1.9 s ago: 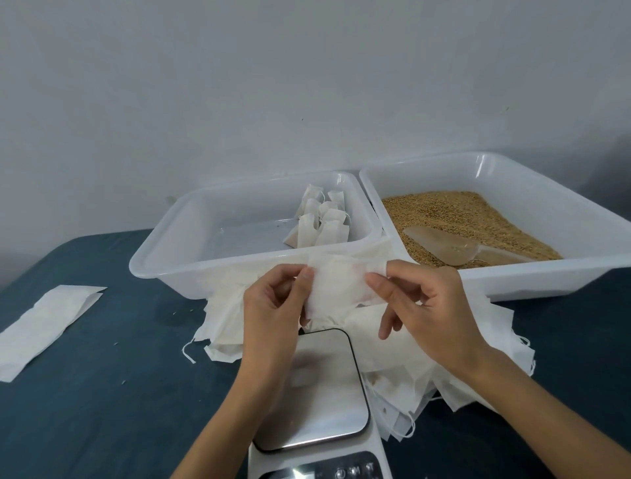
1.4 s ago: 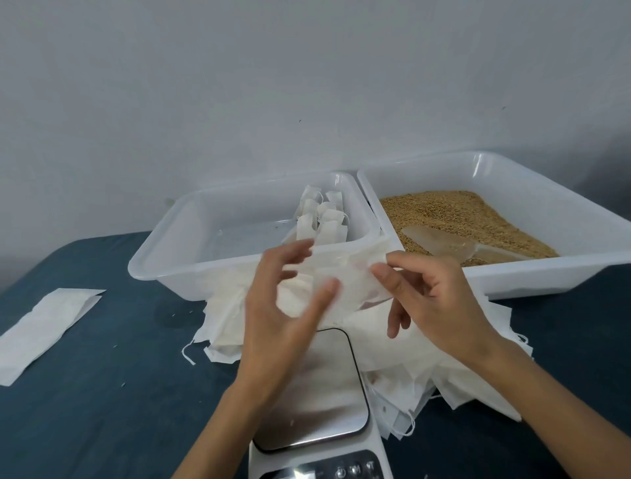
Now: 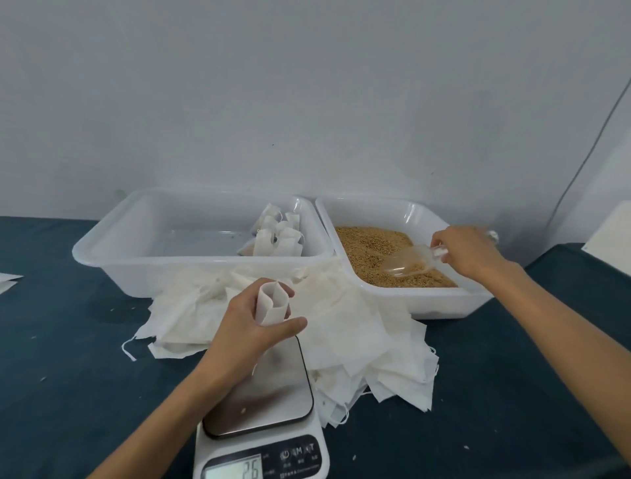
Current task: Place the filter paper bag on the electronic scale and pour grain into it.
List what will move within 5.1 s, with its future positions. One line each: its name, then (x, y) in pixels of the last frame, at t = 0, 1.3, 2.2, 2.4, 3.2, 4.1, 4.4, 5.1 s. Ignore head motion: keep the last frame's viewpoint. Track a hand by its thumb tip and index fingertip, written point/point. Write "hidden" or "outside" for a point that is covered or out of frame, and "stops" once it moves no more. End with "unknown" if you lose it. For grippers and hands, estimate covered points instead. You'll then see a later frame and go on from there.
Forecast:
clear plastic scoop: (416, 260) (340, 264) (330, 272) stops
right hand: (448, 253)/(436, 246) (374, 264)/(362, 252) (376, 256)/(352, 243) stops

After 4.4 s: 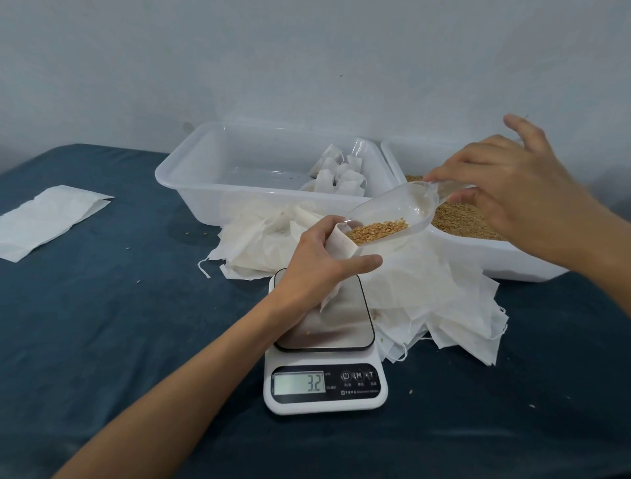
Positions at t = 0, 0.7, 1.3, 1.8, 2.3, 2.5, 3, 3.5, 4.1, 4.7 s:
clear plastic scoop: (397, 211) (398, 212) (397, 212) (397, 209) (397, 209) (398, 209) (397, 209) (396, 206) (393, 199) (443, 168)
left hand: (376, 262)/(360, 230) (379, 263)/(359, 230) (377, 260)/(358, 228) (377, 260)/(360, 227) (378, 259)/(361, 228) (376, 259)/(360, 226) (376, 260)/(360, 228) (375, 259)/(359, 230) (369, 252)/(355, 226) (368, 253)/(349, 218)
right hand: (461, 192)/(437, 176) (460, 194)/(437, 177) (457, 193)/(436, 176) (456, 190)/(438, 171) (458, 189)/(439, 171) (455, 189)/(438, 170) (456, 187)/(439, 168) (458, 181)/(439, 166) (456, 165)/(437, 158) (478, 186)/(481, 163)

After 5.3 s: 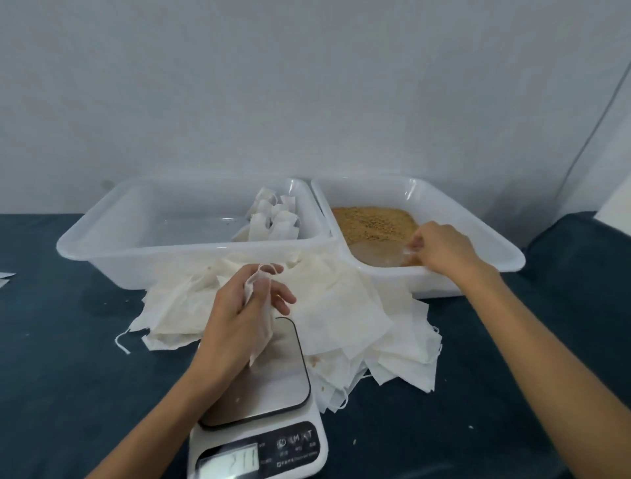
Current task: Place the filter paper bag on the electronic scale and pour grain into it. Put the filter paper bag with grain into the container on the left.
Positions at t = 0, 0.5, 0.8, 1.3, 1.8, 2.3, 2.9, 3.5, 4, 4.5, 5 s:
white filter paper bag: (260, 316) (247, 221) (272, 230) (286, 234) stops
white filter paper bag: hidden hidden hidden hidden hidden (291, 266) (295, 266) (296, 282) (304, 259) (301, 267) (297, 271)
clear plastic scoop: (386, 254) (392, 240) stops
left hand: (261, 275)/(281, 280) (253, 191)/(267, 200) (270, 210)/(277, 221) (352, 288)/(341, 280) (326, 312)/(327, 315) (277, 259)/(282, 263) (296, 273)/(278, 278) (293, 274)/(294, 285) (284, 259)/(276, 244) (293, 280)/(297, 275) (276, 262)/(275, 280)
right hand: (408, 256)/(410, 245) (350, 232)/(346, 229) (372, 228)/(367, 226) (373, 227)/(368, 227) (374, 226)/(369, 222) (311, 271)/(312, 244) (311, 277)/(327, 283) (311, 279)/(303, 275) (323, 263)/(310, 266) (323, 265)/(319, 268) (323, 266)/(322, 283)

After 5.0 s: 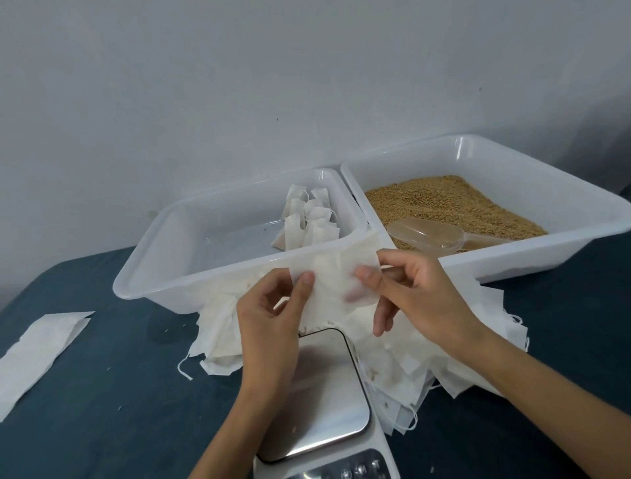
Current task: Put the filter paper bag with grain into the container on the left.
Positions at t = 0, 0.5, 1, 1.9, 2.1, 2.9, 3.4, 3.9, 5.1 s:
white filter paper bag: (334, 278) (320, 284) (327, 282) (312, 304) (306, 306) (306, 301) (303, 303) (315, 308) (317, 352)
clear plastic scoop: (435, 236) (435, 236) (435, 236) (437, 233) (435, 230) (441, 218) (450, 209) (392, 211) (361, 261)
left hand: (309, 274)/(311, 293) (287, 271)/(290, 252) (300, 262)/(291, 244) (354, 306)/(332, 290) (348, 301)/(330, 293) (342, 298)/(326, 282) (337, 297)/(323, 279) (353, 310)/(334, 293) (356, 330)/(337, 289)
right hand: (362, 270)/(366, 285) (346, 282)/(356, 309) (361, 266)/(343, 259) (463, 249)/(463, 231) (465, 246)/(477, 236) (459, 221)/(467, 213) (477, 216)/(478, 217) (428, 216)/(417, 206) (408, 223)/(381, 211)

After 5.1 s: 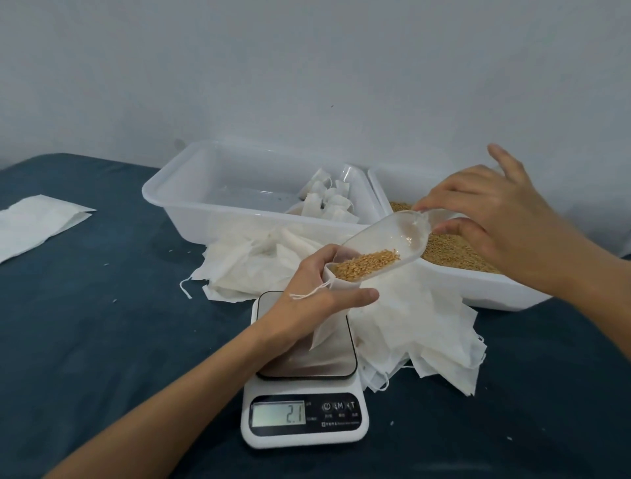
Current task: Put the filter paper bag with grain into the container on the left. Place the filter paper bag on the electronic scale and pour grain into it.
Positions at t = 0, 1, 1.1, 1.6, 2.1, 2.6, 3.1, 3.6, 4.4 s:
white filter paper bag: (333, 301) (332, 306) (332, 307) (331, 307) (330, 306) (333, 306) (330, 283) (314, 201) hidden
clear plastic scoop: (388, 243) (387, 244) (388, 243) (386, 230) (382, 229) (446, 214) (432, 250) stops
left hand: (376, 292)/(365, 258) (374, 294)/(365, 258) (374, 292)/(363, 256) (370, 290)/(360, 256) (367, 286)/(356, 254) (370, 288)/(360, 261) (345, 243)/(358, 247) (317, 184)/(322, 194) (431, 350)/(408, 326)
right hand: (443, 224)/(424, 207) (442, 218)/(423, 205) (445, 218)/(426, 203) (441, 190)/(424, 183) (440, 195)/(425, 184) (465, 229)/(471, 217) (454, 246)/(457, 237) (459, 241)/(457, 243) (465, 240)/(459, 242)

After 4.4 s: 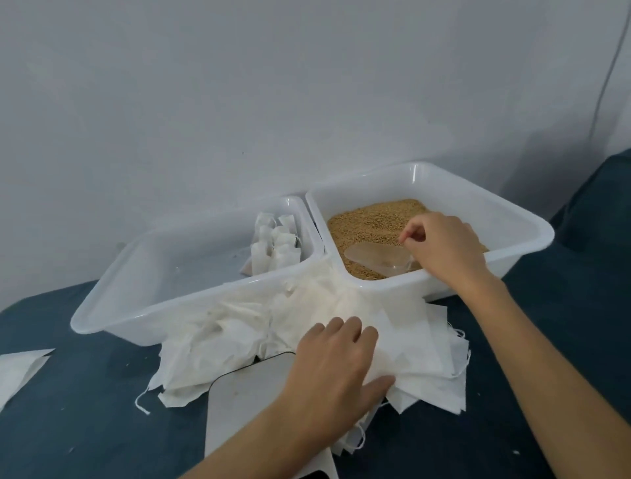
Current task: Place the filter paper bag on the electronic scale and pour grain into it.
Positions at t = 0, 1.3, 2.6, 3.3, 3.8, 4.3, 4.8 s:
white filter paper bag: hidden (270, 303) (281, 310) (271, 308) (274, 307) (284, 307) (278, 302)
left hand: (397, 381)/(366, 362) (252, 301)/(273, 294) (268, 305)/(276, 325) (275, 309)/(272, 293) (259, 303)/(265, 300) (247, 298)/(261, 307) (243, 300)/(242, 287)
right hand: (405, 237)/(399, 242) (294, 296)/(289, 309) (296, 306)/(289, 308) (294, 296)/(291, 299) (302, 284)/(305, 292) (295, 294)/(315, 312) (297, 285)/(329, 320)

